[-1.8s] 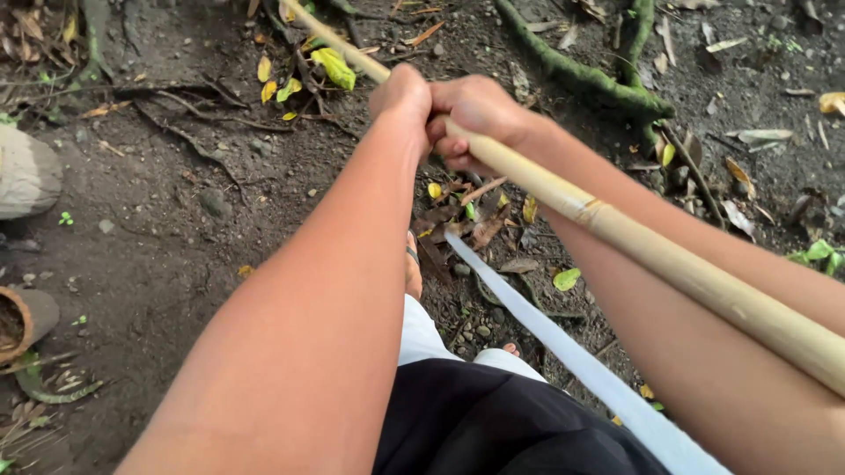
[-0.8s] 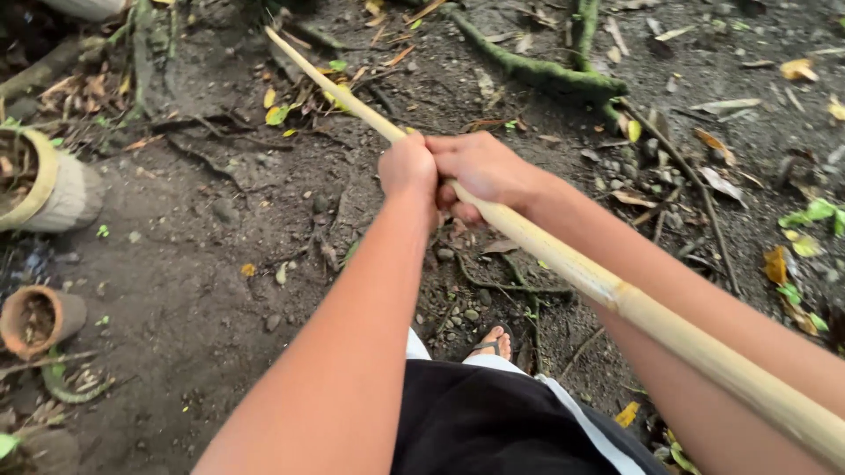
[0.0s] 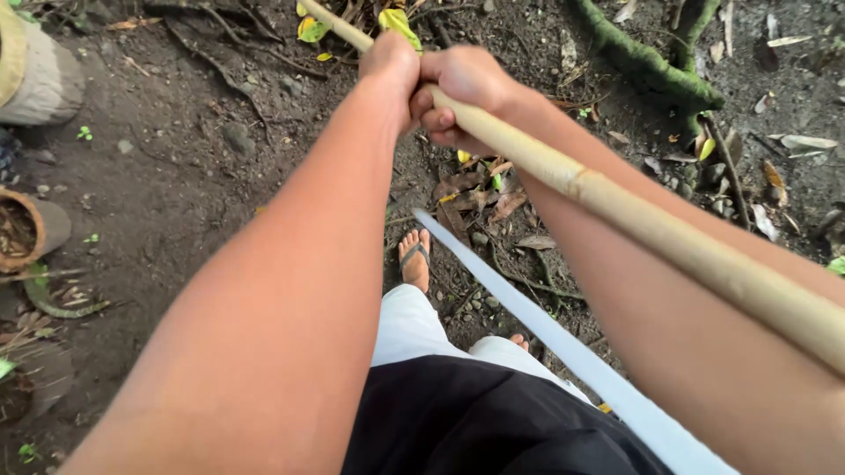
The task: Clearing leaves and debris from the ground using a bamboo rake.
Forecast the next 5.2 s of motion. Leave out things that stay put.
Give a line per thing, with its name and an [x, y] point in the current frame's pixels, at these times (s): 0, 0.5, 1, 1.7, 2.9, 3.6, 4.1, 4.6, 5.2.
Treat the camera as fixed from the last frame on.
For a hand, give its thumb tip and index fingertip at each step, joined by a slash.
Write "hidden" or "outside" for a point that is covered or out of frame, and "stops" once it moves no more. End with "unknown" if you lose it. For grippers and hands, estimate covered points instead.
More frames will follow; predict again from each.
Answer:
bamboo rake: [502, 137] [561, 255] [692, 417] [630, 276] outside [807, 313] [661, 186] [808, 273] outside
large yellow-green leaf: [399, 26] [399, 26] [399, 26] [399, 26] [469, 76] hidden hidden [507, 114] [507, 114]
left hand: [395, 44]/[425, 60] [480, 158]/[489, 170] [608, 317]/[608, 305] [522, 188]/[549, 197] [766, 228]/[791, 238] [693, 205]/[720, 220] [522, 128]/[552, 143] [665, 183]/[707, 198] [787, 261]/[813, 282]
right hand: [410, 65]/[416, 85] [509, 194]/[498, 213] [664, 390]/[626, 362] [568, 245]/[531, 207] outside/[798, 264] [784, 284]/[731, 261] [584, 172]/[549, 168] [754, 242]/[703, 211] outside/[832, 310]

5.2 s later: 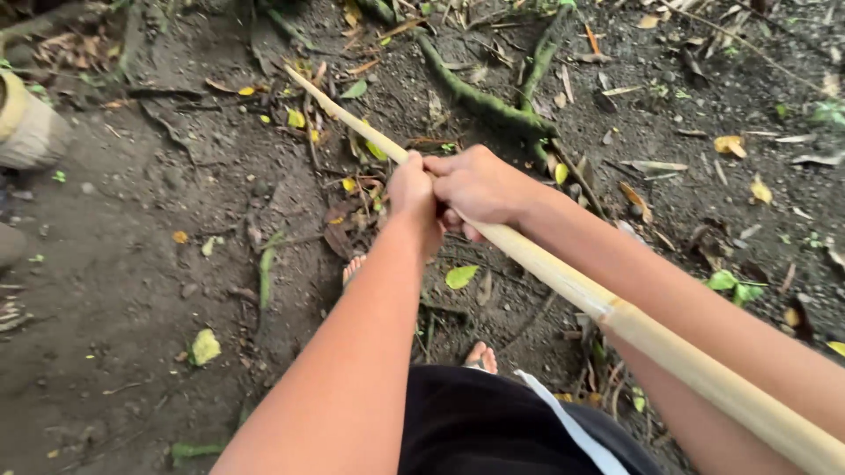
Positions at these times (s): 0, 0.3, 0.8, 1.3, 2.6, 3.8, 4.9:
bamboo rake: [515, 245] [429, 186] [304, 59] [288, 34] [491, 221] [472, 194] [429, 165]
left hand: [412, 149]/[440, 167] [326, 91]/[348, 107] outside/[208, 2] outside [403, 134]/[420, 144] [389, 115]/[398, 134] [342, 90]/[360, 103]
right hand: [437, 188]/[409, 165] [339, 116]/[314, 100] [223, 20]/[226, 35] [225, 14]/[229, 33] [405, 155]/[389, 142] [389, 130]/[396, 147] [358, 101]/[359, 122]

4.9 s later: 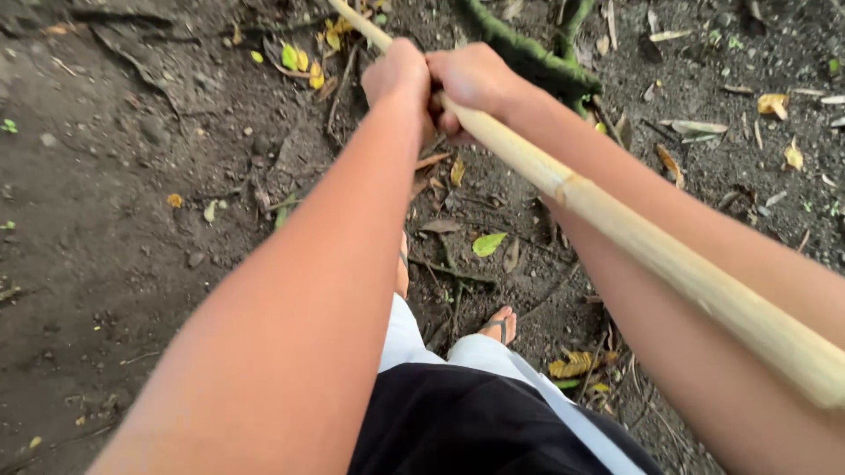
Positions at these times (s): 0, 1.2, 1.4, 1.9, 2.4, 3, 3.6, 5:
bamboo rake: [508, 148] [641, 428] [614, 417] [468, 242] [427, 173] [595, 341] [638, 402] outside
large yellow-green leaf: [398, 88] [398, 88] [398, 88] [398, 88] [398, 88] [398, 88] [398, 88] [424, 141]
left hand: [406, 50]/[423, 63] [576, 318]/[584, 319] [537, 302]/[545, 301] [339, 173]/[361, 177] [315, 117]/[336, 115] [493, 250]/[502, 251] [548, 302]/[556, 302] [646, 445]/[639, 436]
right hand: [427, 65]/[429, 93] [593, 352]/[560, 316] [557, 340]/[523, 304] [366, 193]/[353, 207] [325, 123]/[317, 145] [518, 274]/[488, 265] [578, 344]/[543, 309] outside/[639, 443]

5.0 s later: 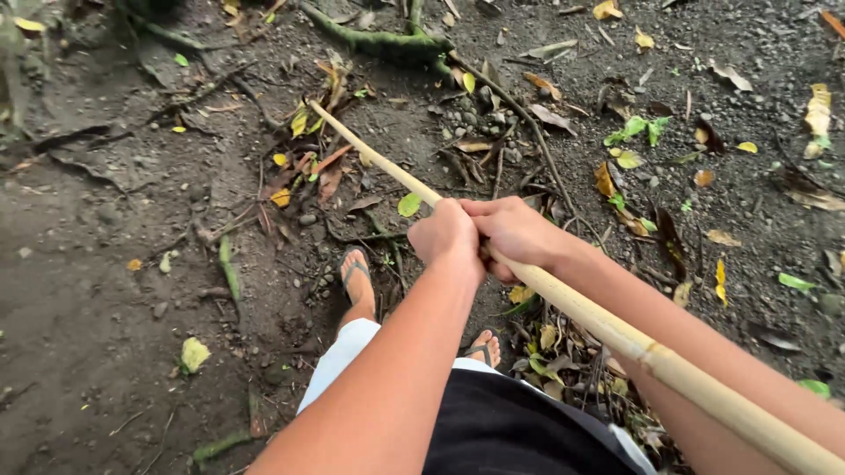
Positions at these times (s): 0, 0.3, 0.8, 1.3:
bamboo rake: [544, 285] [507, 247] [399, 114] [443, 171]
left hand: [449, 205]/[460, 215] [411, 163]/[423, 174] [308, 64]/[328, 73] [360, 103]/[374, 117]
right hand: [470, 224]/[443, 206] [429, 182]/[402, 162] [315, 62]/[315, 81] [365, 100]/[351, 120]

